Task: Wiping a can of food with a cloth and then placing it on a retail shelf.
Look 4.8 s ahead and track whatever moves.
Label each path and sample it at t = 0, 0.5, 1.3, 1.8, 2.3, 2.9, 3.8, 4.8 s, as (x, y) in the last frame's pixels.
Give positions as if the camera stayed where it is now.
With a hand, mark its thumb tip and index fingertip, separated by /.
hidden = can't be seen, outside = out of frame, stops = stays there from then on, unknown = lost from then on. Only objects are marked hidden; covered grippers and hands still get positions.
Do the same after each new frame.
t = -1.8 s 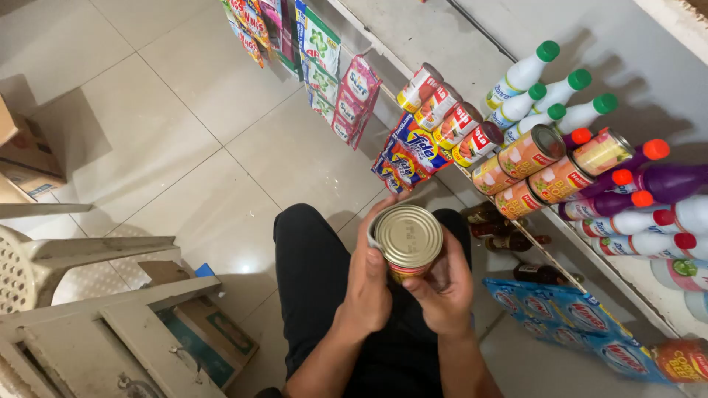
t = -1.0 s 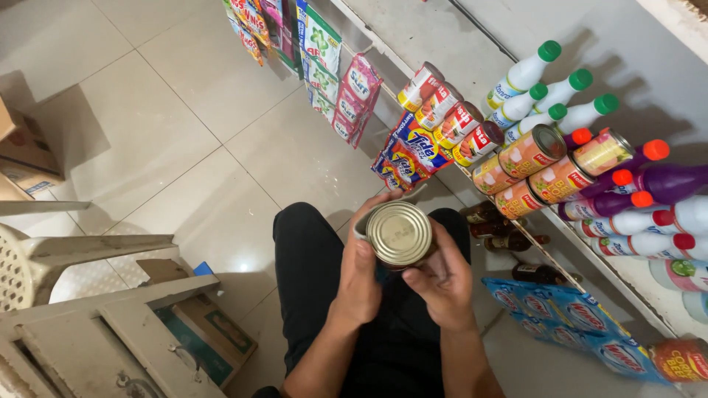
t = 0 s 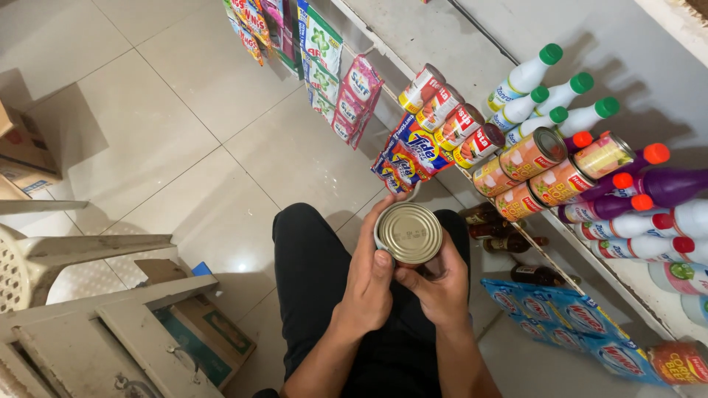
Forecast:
red-labelled corned beef can: (409, 237) (414, 239) (413, 240) (417, 241) (412, 238) (430, 235) (438, 240) (405, 256)
blue and grey cloth: (378, 232) (384, 235) (380, 232) (382, 234) (378, 227) (400, 219) (417, 251) (386, 232)
left hand: (384, 252)/(392, 198) (390, 255)/(399, 201) (381, 249)/(398, 200) (385, 251)/(402, 202) (377, 240)/(393, 194) (396, 248)/(408, 198) (423, 260)/(413, 205) (357, 239)/(395, 211)
right hand: (396, 275)/(414, 228) (399, 278)/(421, 229) (399, 282)/(428, 223) (401, 282)/(437, 223) (403, 278)/(423, 219) (405, 264)/(445, 217) (431, 277)/(452, 218) (402, 291)/(421, 229)

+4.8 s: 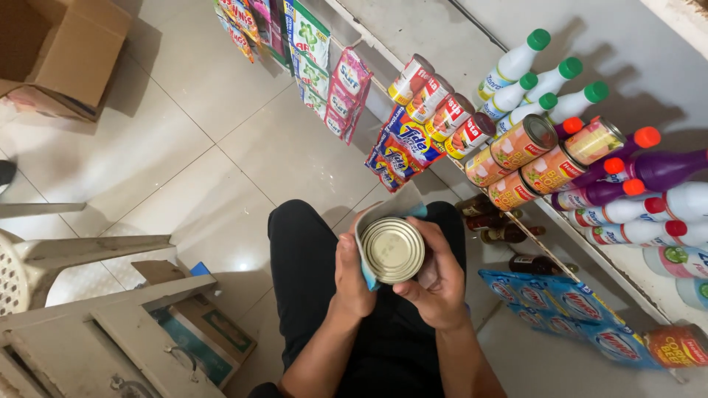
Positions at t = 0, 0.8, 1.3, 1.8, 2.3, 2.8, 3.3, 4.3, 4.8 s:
red-labelled corned beef can: (394, 251) (395, 245) (395, 244) (401, 243) (400, 243) (400, 242) (399, 242) (400, 240) (407, 238)
blue and grey cloth: (373, 229) (373, 236) (374, 235) (384, 240) (383, 240) (383, 239) (383, 239) (384, 239) (389, 235)
left hand: (343, 237)/(382, 206) (351, 240)/(382, 203) (351, 240)/(381, 204) (362, 246)/(384, 198) (364, 246)/(383, 199) (365, 245)/(381, 198) (369, 246)/(382, 199) (370, 248)/(381, 200) (372, 238)/(387, 197)
right hand: (392, 287)/(409, 223) (394, 280)/(405, 220) (394, 281)/(404, 219) (396, 285)/(413, 218) (394, 287)/(411, 220) (397, 284)/(413, 218) (396, 283)/(414, 218) (396, 283)/(413, 219) (394, 275)/(424, 216)

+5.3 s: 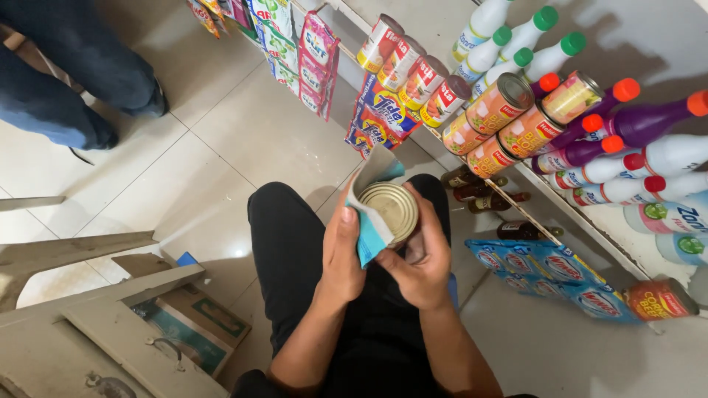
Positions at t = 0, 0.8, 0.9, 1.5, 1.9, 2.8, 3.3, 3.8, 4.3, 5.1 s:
red-labelled corned beef can: (389, 216) (410, 207) (411, 205) (401, 210) (399, 211) (392, 215) (408, 212) (393, 216) stops
blue and grey cloth: (366, 207) (382, 215) (384, 214) (378, 215) (376, 214) (370, 214) (383, 212) (368, 209) stops
left hand: (350, 213)/(366, 166) (374, 220)/(379, 170) (377, 224)/(383, 172) (382, 223)/(362, 165) (374, 223)/(372, 172) (361, 226)/(363, 171) (378, 223)/(382, 171) (359, 226)/(370, 170) stops
right hand: (367, 256)/(406, 188) (385, 237)/(419, 195) (384, 235)/(417, 195) (370, 232)/(403, 197) (368, 236)/(400, 198) (376, 268)/(408, 191) (382, 248)/(432, 189) (370, 259)/(412, 193) (375, 271)/(414, 197) (370, 264)/(413, 196)

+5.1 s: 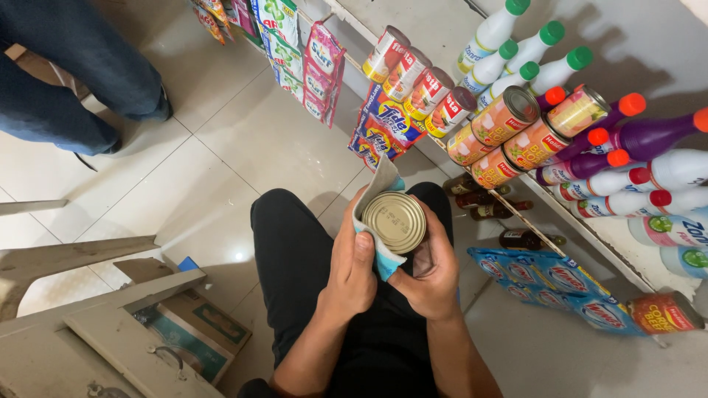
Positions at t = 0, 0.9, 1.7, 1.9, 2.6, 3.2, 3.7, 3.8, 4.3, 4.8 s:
left hand: (365, 235)/(374, 181) (363, 229)/(371, 178) (361, 228)/(371, 180) (360, 227)/(370, 180) (352, 223)/(368, 178) (345, 221)/(389, 219) (360, 226)/(370, 179) stops
right hand: (371, 272)/(413, 204) (369, 263)/(412, 201) (368, 260)/(414, 201) (369, 259)/(414, 200) (366, 258)/(408, 201) (366, 274)/(415, 209) (363, 259)/(409, 204) (365, 263)/(409, 205) (365, 269)/(409, 207) (366, 270)/(410, 205)

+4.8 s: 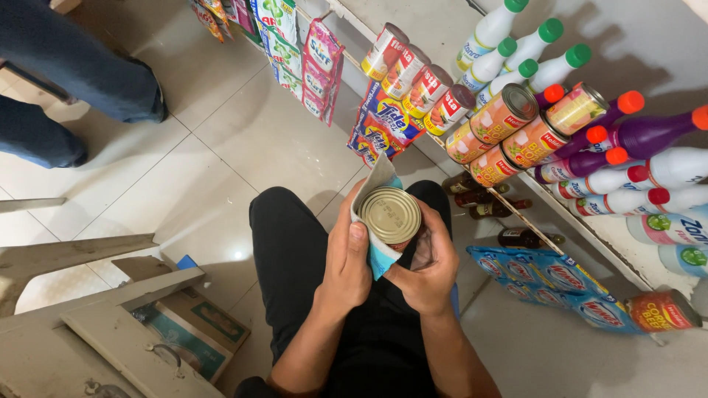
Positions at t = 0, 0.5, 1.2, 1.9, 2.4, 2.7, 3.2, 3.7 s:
red-labelled corned beef can: (392, 220) (391, 222) (384, 231) (374, 233) (387, 219) (385, 225) (385, 217) (503, 174)
blue and grey cloth: (368, 219) (367, 219) (361, 219) (351, 217) (365, 201) (362, 205) (363, 203) (434, 197)
left hand: (357, 223)/(371, 175) (353, 226)/(370, 176) (338, 227)/(373, 184) (327, 216)/(365, 192) (345, 203)/(370, 175) (344, 204)/(377, 187) (341, 200)/(375, 184) (410, 177)/(421, 218)
right hand: (365, 267)/(409, 202) (362, 265)/(407, 205) (367, 278)/(407, 208) (346, 279)/(384, 205) (386, 244)/(403, 192) (380, 251)/(396, 194) (362, 257)/(405, 195) (450, 204)/(549, 171)

